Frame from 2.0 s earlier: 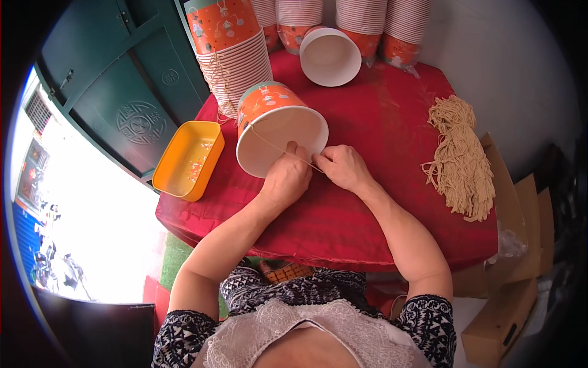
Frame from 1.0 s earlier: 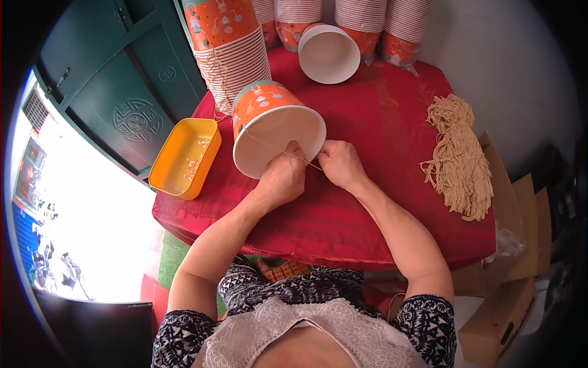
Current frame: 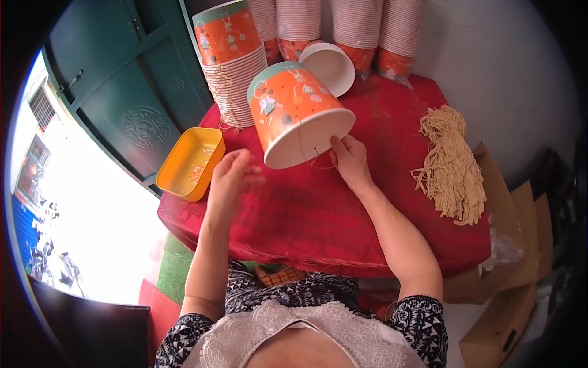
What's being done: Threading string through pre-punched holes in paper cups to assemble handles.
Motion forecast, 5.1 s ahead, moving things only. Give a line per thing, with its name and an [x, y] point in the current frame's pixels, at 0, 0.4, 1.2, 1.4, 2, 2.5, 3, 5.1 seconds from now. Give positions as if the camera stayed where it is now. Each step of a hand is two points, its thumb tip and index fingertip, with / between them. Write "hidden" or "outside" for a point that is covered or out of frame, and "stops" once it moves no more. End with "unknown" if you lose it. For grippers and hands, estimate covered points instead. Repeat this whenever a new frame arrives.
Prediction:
orange paper cup with string handle: [298, 114] [281, 135] [251, 138] [251, 139] [260, 140] [208, 128] [150, 62] [223, 20]
tan string handle: [305, 158] [303, 186] [285, 204] [277, 195] [281, 192] [248, 179] [177, 99] [215, 57]
left hand: [245, 151]/[253, 153] [240, 133]/[261, 130] [218, 142]/[237, 129] [221, 143]/[236, 128] [244, 146]/[244, 136] [215, 147]/[172, 135] [151, 70]/[124, 77] [220, 20]/[208, 13]
right hand: [333, 137]/[329, 148] [325, 144]/[321, 150] [281, 172]/[267, 167] [277, 174]/[273, 172] [280, 178]/[278, 182] [295, 180]/[299, 186] [302, 183]/[304, 188] [296, 196]/[300, 197]

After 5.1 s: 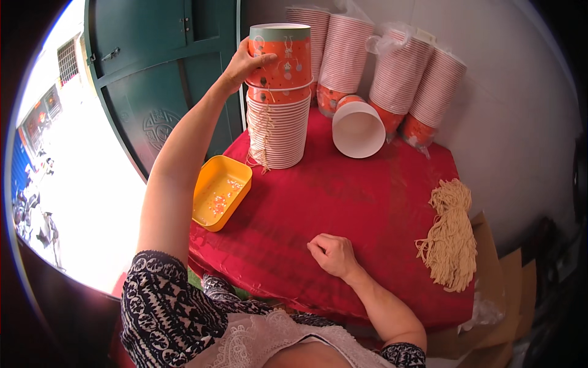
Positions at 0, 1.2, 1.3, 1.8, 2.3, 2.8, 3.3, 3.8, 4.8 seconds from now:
orange paper cup with string handle: [280, 57] [279, 65] [280, 66] [279, 66] [284, 69] [278, 72] [283, 76] [279, 68] [279, 68]
left hand: [278, 56]/[264, 42] [277, 67]/[263, 49] [278, 67]/[264, 49] [277, 68]/[262, 51] [282, 25]/[281, 15] [324, 51]/[308, 36] [328, 60]/[306, 39] [329, 86]/[326, 53] [348, 204]/[349, 179]

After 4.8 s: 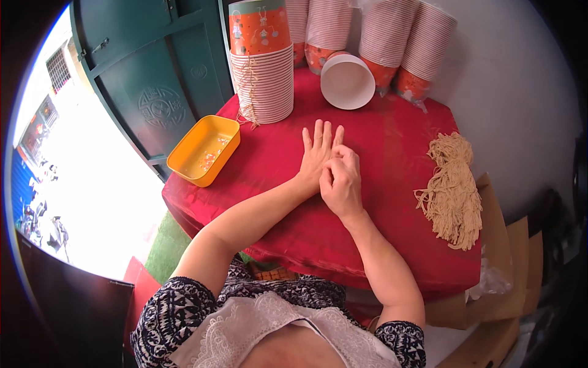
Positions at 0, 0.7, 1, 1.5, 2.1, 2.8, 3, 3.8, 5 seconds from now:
orange paper cup: [347, 84] [347, 84] [347, 84] [347, 84] [347, 84] [345, 86] [339, 86] [368, 107] [366, 109]
short stack of nested paper cups: [345, 66] [345, 66] [345, 66] [345, 66] [345, 66] [347, 65] [342, 64] [375, 82] [367, 92]
left hand: [340, 155]/[338, 128] [336, 156]/[335, 132] [333, 159]/[334, 132] [334, 163]/[333, 135] [332, 168]/[333, 139] [333, 88]/[313, 80] [323, 86]/[311, 68] [343, 102]/[346, 84] [334, 105]/[338, 89]
right hand: [327, 168]/[329, 164] [323, 174]/[323, 170] [319, 178]/[320, 175] [316, 180]/[316, 177] [319, 181]/[318, 177] [324, 183]/[322, 181] [319, 187]/[317, 184] [316, 189]/[316, 186] [315, 189]/[314, 186]

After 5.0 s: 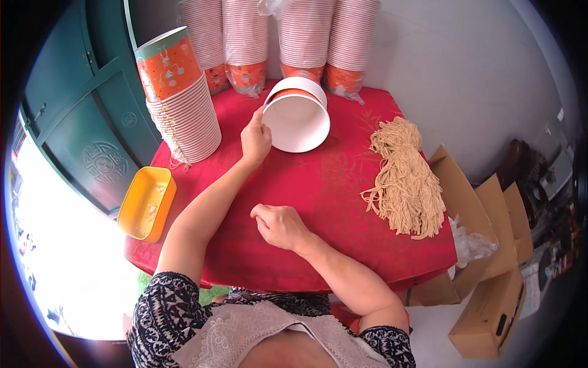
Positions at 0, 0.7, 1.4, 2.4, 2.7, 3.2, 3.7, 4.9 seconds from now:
orange paper cup: [296, 121] [252, 171] [274, 157] [275, 155] [274, 153] [277, 155] [283, 155] [288, 153]
left hand: [263, 124]/[263, 106] [245, 131]/[255, 124] [259, 171]/[264, 143] [259, 180]/[255, 150] [260, 183]/[256, 173] [268, 193]/[264, 188] [270, 195]/[268, 191] [270, 195]/[267, 197]
right hand: [258, 218]/[257, 215] [278, 191]/[274, 181] [273, 193]/[271, 183] [294, 191]/[287, 189] [284, 191]/[286, 186] [278, 196]/[282, 185] [277, 198]/[280, 188] [277, 202]/[282, 195]

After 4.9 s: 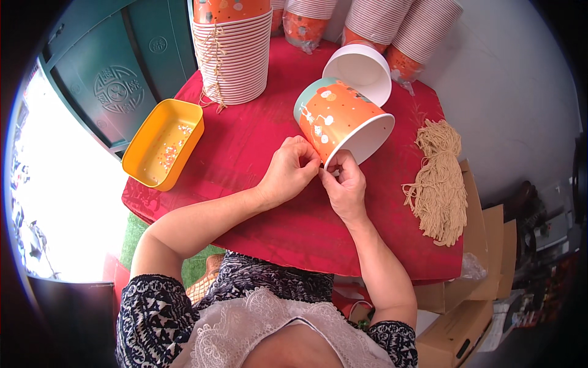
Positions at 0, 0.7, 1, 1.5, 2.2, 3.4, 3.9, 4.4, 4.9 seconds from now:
orange paper cup: [344, 122] [345, 121] [344, 119] [311, 126] [308, 130] stops
piece of tan string: hidden hidden hidden hidden hidden [421, 173] [377, 200] [341, 216] [366, 207]
left hand: [315, 162]/[311, 163] [241, 122]/[239, 120] [155, 137]/[152, 138] [188, 126]/[188, 105] [241, 193]/[247, 191] [256, 205]/[260, 206] [264, 205]/[267, 205] [333, 225]/[343, 202] [333, 230]/[339, 221]
right hand: [318, 171]/[327, 165] [326, 167]/[333, 161] [329, 161]/[337, 156] [324, 155]/[325, 149] [435, 205]/[438, 202] [422, 177]/[422, 175] [380, 199]/[382, 200] [350, 216]/[351, 216] [382, 187]/[374, 192]

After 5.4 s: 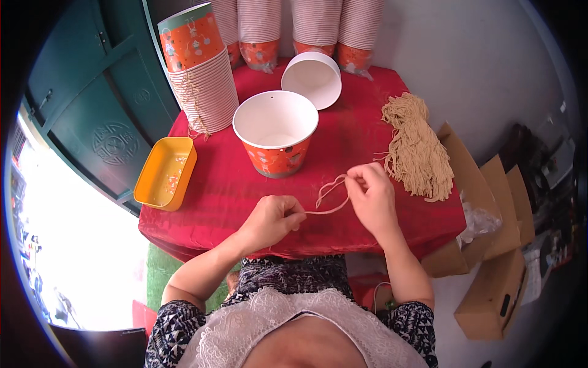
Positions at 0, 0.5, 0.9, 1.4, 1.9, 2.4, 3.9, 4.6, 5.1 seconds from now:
orange paper cup: [276, 132] [276, 132] [276, 132] [272, 135] [274, 134] [274, 134] [268, 139] [266, 144] [256, 133]
piece of tan string: [334, 200] [328, 190] [323, 189] [311, 198] [309, 199] [309, 200] [306, 196] [306, 203] [310, 200]
left hand: [303, 216]/[301, 219] [288, 220]/[286, 216] [255, 172]/[254, 166] [261, 159]/[262, 151] [252, 146]/[253, 136] [254, 141]/[256, 133] [284, 169]/[293, 166] [288, 185]/[284, 185] [277, 157]/[271, 158]
right hand: [351, 175]/[354, 171] [294, 216]/[298, 211] [303, 198]/[306, 203] [308, 178]/[313, 187] [302, 167]/[307, 177] [299, 162]/[304, 172] [300, 177]/[301, 186] [300, 179]/[302, 197] [286, 152]/[290, 165]

